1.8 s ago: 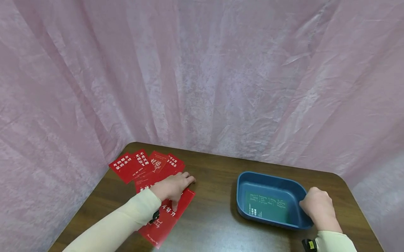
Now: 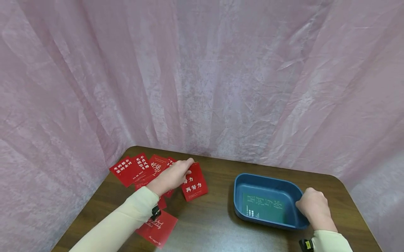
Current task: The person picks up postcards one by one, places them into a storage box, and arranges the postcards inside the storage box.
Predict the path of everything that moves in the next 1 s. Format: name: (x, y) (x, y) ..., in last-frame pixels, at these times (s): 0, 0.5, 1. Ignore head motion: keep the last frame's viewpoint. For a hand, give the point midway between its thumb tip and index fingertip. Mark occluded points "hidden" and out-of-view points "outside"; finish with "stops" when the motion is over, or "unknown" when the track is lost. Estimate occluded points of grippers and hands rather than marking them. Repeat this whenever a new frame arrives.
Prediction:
red postcard with 努力努力再努力 lettering: (193, 181) (196, 171) hidden

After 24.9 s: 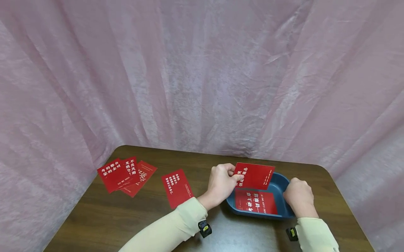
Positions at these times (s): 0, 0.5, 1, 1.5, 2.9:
red postcard with 你可以哭 lettering: (253, 176) (257, 188) (257, 194) (258, 200) (255, 203)
left hand: (239, 172) (245, 185) (246, 190) (243, 197) unknown

